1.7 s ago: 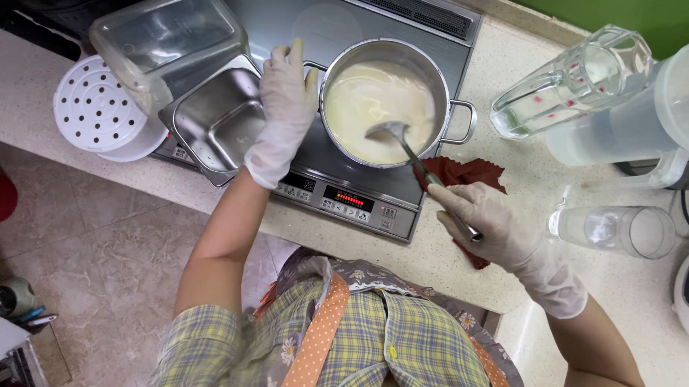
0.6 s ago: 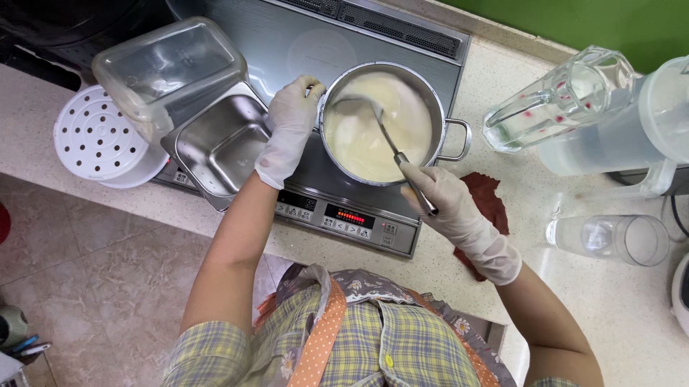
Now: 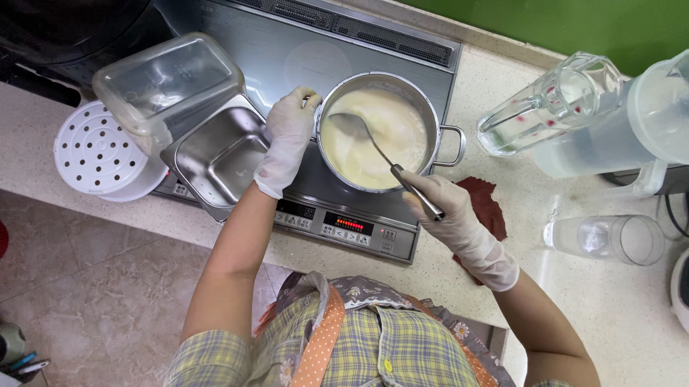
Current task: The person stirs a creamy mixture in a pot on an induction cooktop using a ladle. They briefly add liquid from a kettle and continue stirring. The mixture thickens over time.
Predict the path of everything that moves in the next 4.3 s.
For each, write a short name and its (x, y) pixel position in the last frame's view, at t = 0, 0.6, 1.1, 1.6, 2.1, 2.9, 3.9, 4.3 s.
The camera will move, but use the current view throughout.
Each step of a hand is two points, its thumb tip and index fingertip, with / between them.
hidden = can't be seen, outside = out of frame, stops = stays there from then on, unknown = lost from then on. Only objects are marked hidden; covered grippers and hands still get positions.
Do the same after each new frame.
metal ladle: (383, 156) (385, 176) (417, 175) (408, 151) (387, 154) (394, 147) (418, 181) (401, 150)
right hand: (405, 199)/(403, 172) (411, 215)/(408, 191) (439, 224)/(433, 199) (414, 197)/(411, 172) (404, 191)/(405, 167) (405, 193)/(406, 164) (442, 194)/(439, 183) (411, 200)/(407, 173)

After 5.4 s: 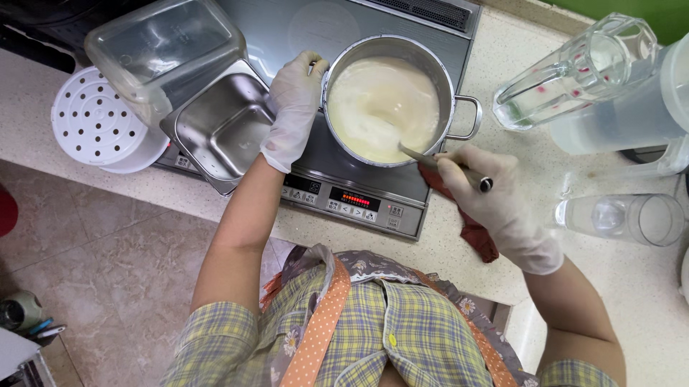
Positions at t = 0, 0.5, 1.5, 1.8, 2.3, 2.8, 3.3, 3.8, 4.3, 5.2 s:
metal ladle: (422, 158) (419, 130) (406, 167) (389, 125) (425, 160) (417, 129) (379, 146) (442, 160) (420, 129) (430, 159)
right hand: (441, 164)/(441, 163) (489, 143)/(461, 142) (426, 219)/(422, 186) (402, 179)/(399, 147) (453, 171)/(450, 169) (425, 182)/(425, 151) (400, 199)/(393, 170) (461, 181)/(461, 168) (424, 178)/(426, 148) (443, 206)/(440, 179)

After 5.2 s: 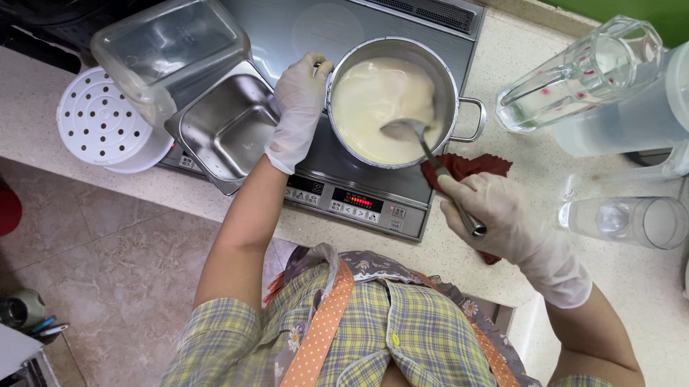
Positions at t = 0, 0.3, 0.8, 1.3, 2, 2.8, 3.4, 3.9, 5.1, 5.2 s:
metal ladle: (431, 158) (388, 143) (427, 163) (432, 136) (437, 142) (427, 162) (434, 162) (419, 125) (405, 139) (407, 123)
right hand: (443, 205)/(441, 178) (402, 194)/(398, 164) (449, 177)/(446, 167) (431, 180)/(436, 157) (434, 183)/(440, 162) (449, 180)/(448, 165) (443, 204)/(442, 179) (418, 171)/(419, 145) (425, 170)/(425, 149) (417, 171)/(419, 141)

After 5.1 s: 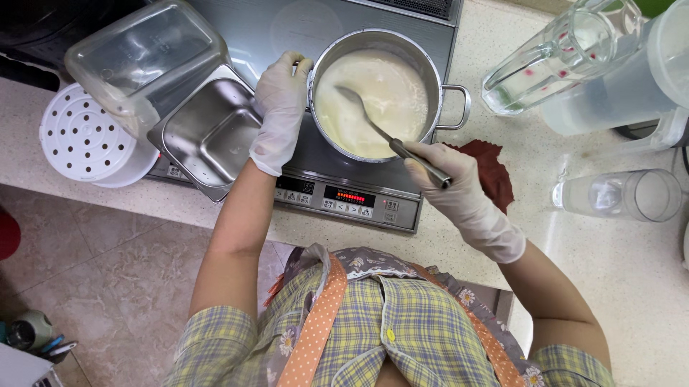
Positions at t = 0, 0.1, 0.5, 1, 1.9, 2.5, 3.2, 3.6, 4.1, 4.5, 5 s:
metal ladle: (385, 135) (387, 119) (412, 153) (419, 125) (419, 150) (418, 120) (419, 145) (375, 137) (417, 157) (399, 122) (386, 153)
right hand: (408, 165)/(407, 144) (401, 166)/(400, 136) (429, 171)/(431, 157) (421, 168)/(423, 144) (434, 156)/(437, 153) (491, 127)/(460, 129) (434, 197)/(428, 170) (397, 185)/(388, 157) (436, 170)/(434, 160) (408, 170)/(403, 143) (414, 184)/(407, 163)

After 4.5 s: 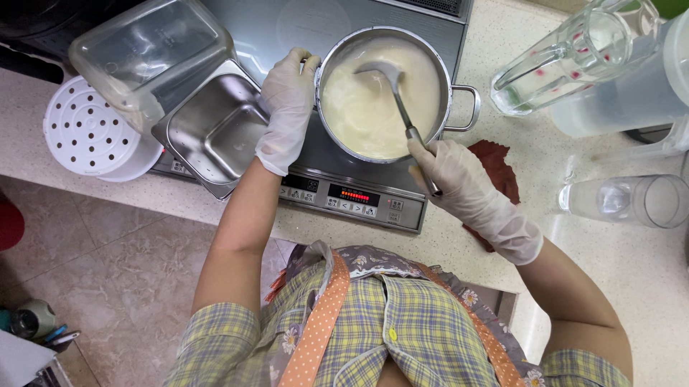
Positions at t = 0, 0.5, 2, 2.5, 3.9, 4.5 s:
metal ladle: (407, 120) (393, 151) (409, 155) (426, 128) (421, 123) (404, 116)
right hand: (415, 169)/(411, 141) (421, 183)/(415, 162) (431, 172)/(428, 163) (426, 172)/(429, 154) (425, 172)/(424, 153) (411, 169)/(408, 144)

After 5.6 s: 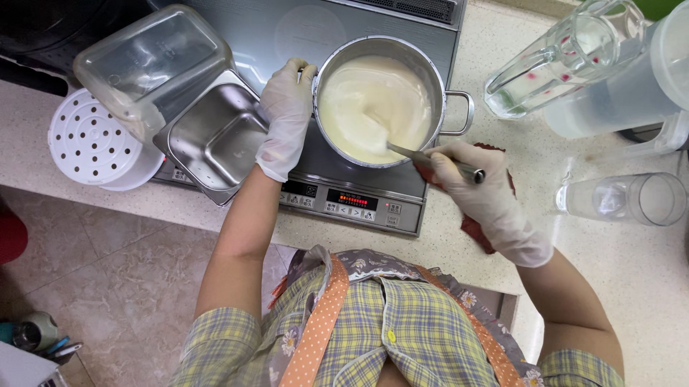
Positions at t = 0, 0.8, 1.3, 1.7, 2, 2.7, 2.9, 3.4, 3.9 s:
metal ladle: (411, 155) (388, 132) (415, 158) (412, 125) (420, 159) (411, 158) (394, 123) (404, 155) (430, 153)
right hand: (432, 162)/(428, 154) (407, 170)/(404, 149) (435, 176)/(432, 166) (416, 170)/(416, 152) (439, 176)/(437, 163) (431, 176)/(426, 162) (404, 170)/(403, 145) (421, 172)/(417, 157) (438, 180)/(440, 169)

